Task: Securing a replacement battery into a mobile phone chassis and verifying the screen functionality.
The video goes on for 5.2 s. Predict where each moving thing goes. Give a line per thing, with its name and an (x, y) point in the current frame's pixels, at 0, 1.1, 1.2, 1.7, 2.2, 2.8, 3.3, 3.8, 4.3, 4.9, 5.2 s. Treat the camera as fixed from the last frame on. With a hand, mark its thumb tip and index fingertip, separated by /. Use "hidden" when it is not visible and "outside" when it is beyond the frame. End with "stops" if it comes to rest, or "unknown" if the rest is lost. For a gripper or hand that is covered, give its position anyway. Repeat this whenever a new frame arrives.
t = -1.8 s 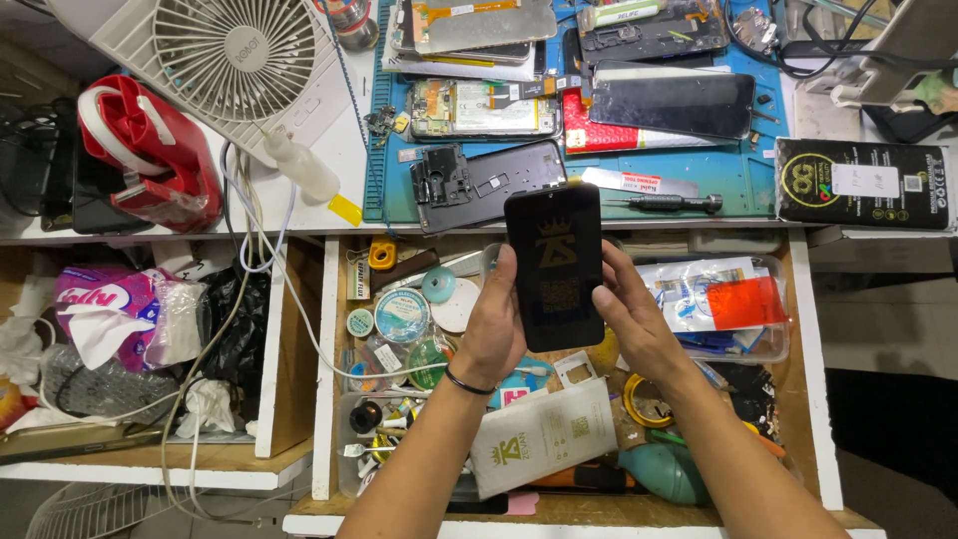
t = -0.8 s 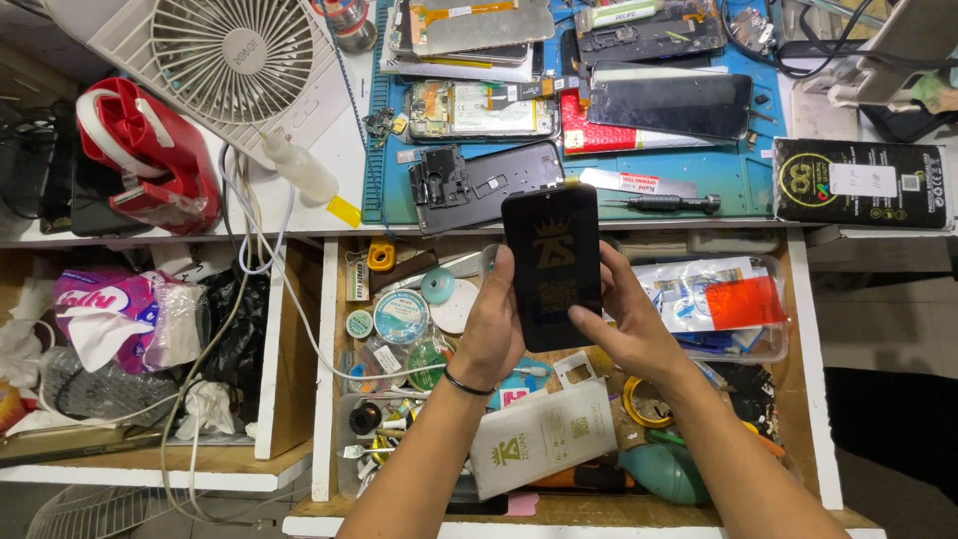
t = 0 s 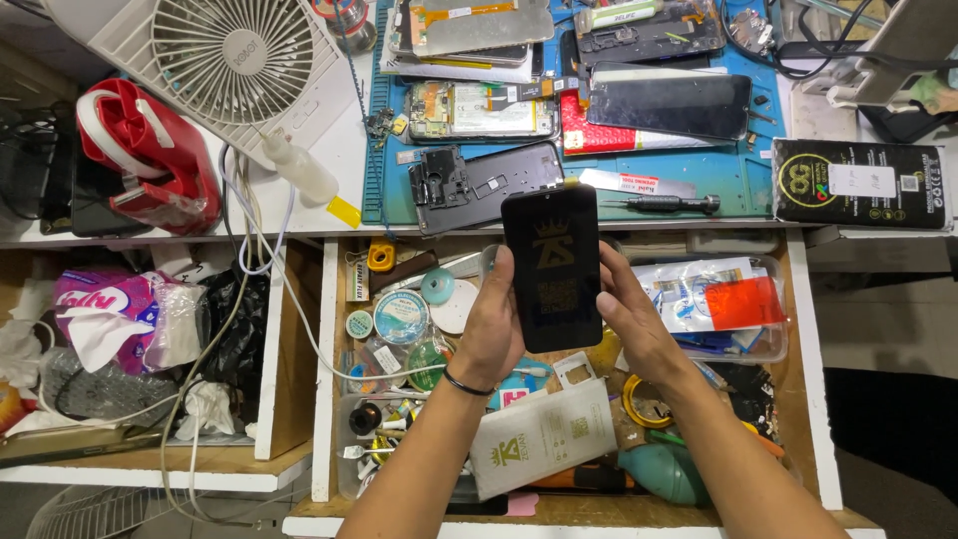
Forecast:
black smartphone with gold logo screen film: (552, 268) (553, 269) (551, 269) (552, 269) (582, 287) (586, 291) (585, 289) (473, 235) (505, 245) (524, 256) (528, 255)
left hand: (503, 255)/(544, 228) (505, 255)/(546, 229) (504, 254)/(545, 228) (503, 254)/(544, 228) (541, 268)/(584, 247) (589, 320)/(587, 275) (587, 305)/(585, 269) (493, 250)/(484, 213) (502, 254)/(499, 221) (525, 261)/(525, 228) (530, 266)/(526, 229)
right hand: (601, 297)/(585, 236) (576, 306)/(577, 228) (590, 302)/(582, 231) (618, 297)/(588, 236) (652, 271)/(587, 237) (657, 274)/(599, 242) (668, 270)/(594, 237) (568, 333)/(551, 338) (523, 387)/(518, 379) (509, 396)/(502, 376) (516, 392)/(495, 372)

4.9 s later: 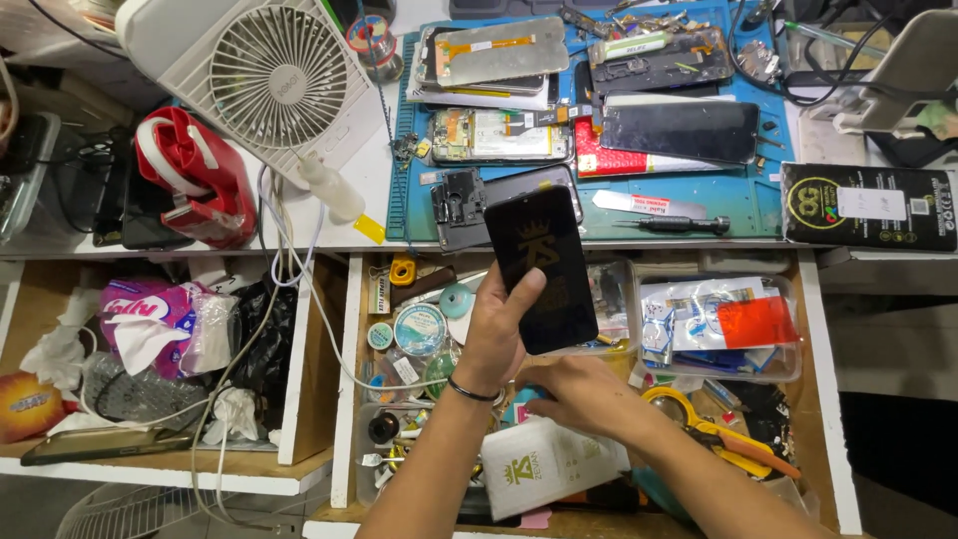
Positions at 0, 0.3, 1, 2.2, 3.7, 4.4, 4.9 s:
black smartphone with gold logo screen film: (540, 269) (543, 269) (537, 268) (534, 266) (483, 248) (482, 248) (475, 252)
white charging cable: (343, 364) (345, 361) (352, 355) (352, 341) (351, 292) stops
left hand: (541, 274)/(541, 243) (546, 279)/(542, 245) (542, 289)/(537, 249) (540, 278)/(532, 243) (430, 247)/(474, 211) (425, 250)/(469, 214) (412, 258)/(456, 223)
right hand: (524, 406)/(517, 387) (530, 403)/(510, 382) (539, 399)/(548, 408) (542, 369)/(553, 368) (581, 313)/(562, 320) (577, 314)/(568, 325) (572, 328)/(544, 301)

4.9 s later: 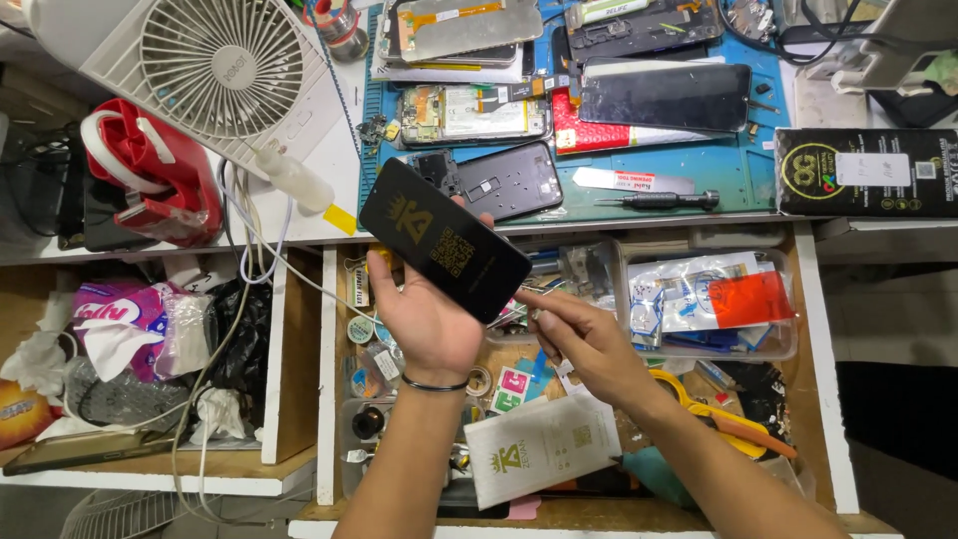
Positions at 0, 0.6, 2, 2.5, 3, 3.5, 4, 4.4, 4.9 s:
black smartphone with gold logo screen film: (445, 241) (449, 241) (469, 239) stops
left hand: (377, 251)/(422, 212) (389, 250)/(429, 208) (414, 241)/(466, 194) (414, 241)/(480, 196) (414, 246)/(476, 199) (412, 245)/(498, 203) (408, 246)/(510, 211) stops
right hand: (550, 317)/(521, 290) (543, 324)/(546, 303) (537, 316)/(526, 329) (533, 320)/(520, 332) (531, 324)/(516, 336) (530, 326)/(517, 338) (530, 329)/(522, 345) stops

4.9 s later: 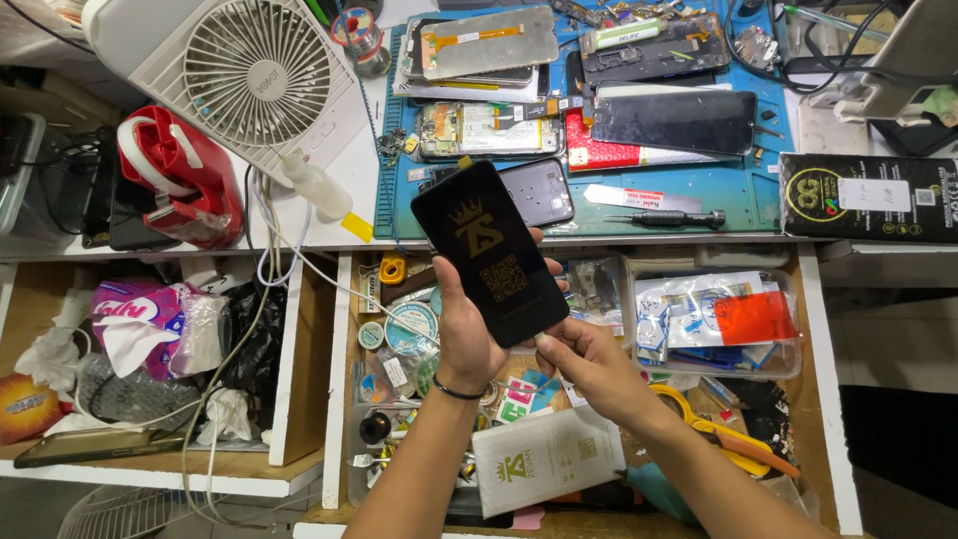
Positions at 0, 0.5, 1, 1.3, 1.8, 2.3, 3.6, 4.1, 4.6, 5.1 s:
left hand: (430, 256)/(527, 225) (433, 255)/(535, 230) (444, 261)/(533, 233) (452, 259)/(548, 239) (477, 274)/(530, 238) (527, 289)/(526, 243) (526, 280)/(527, 245) (533, 285)/(529, 246) stops

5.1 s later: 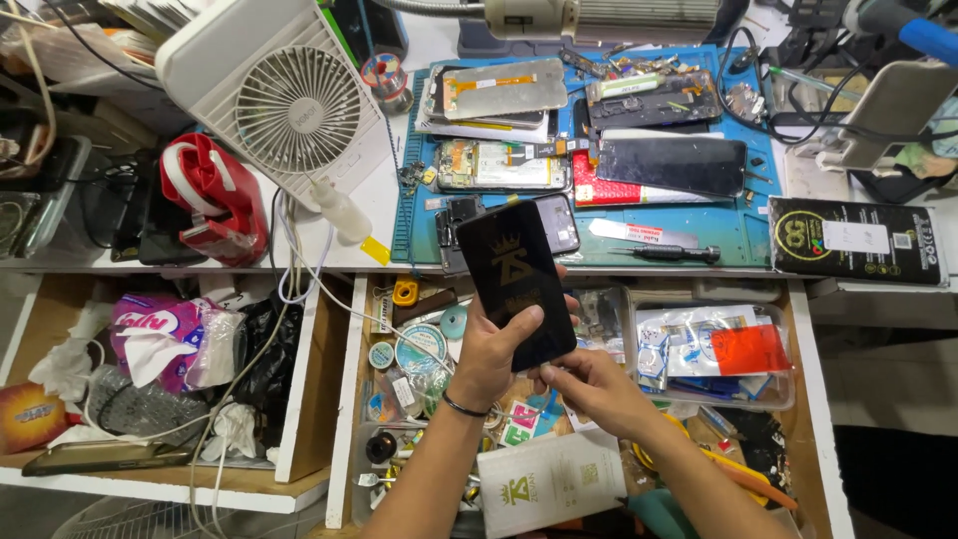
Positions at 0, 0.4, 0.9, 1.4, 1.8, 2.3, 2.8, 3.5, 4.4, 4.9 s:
left hand: (543, 310)/(535, 270) (542, 310)/(545, 269) (541, 310)/(542, 265) (540, 311)/(545, 267) (538, 310)/(544, 268) (463, 281)/(558, 273) stops

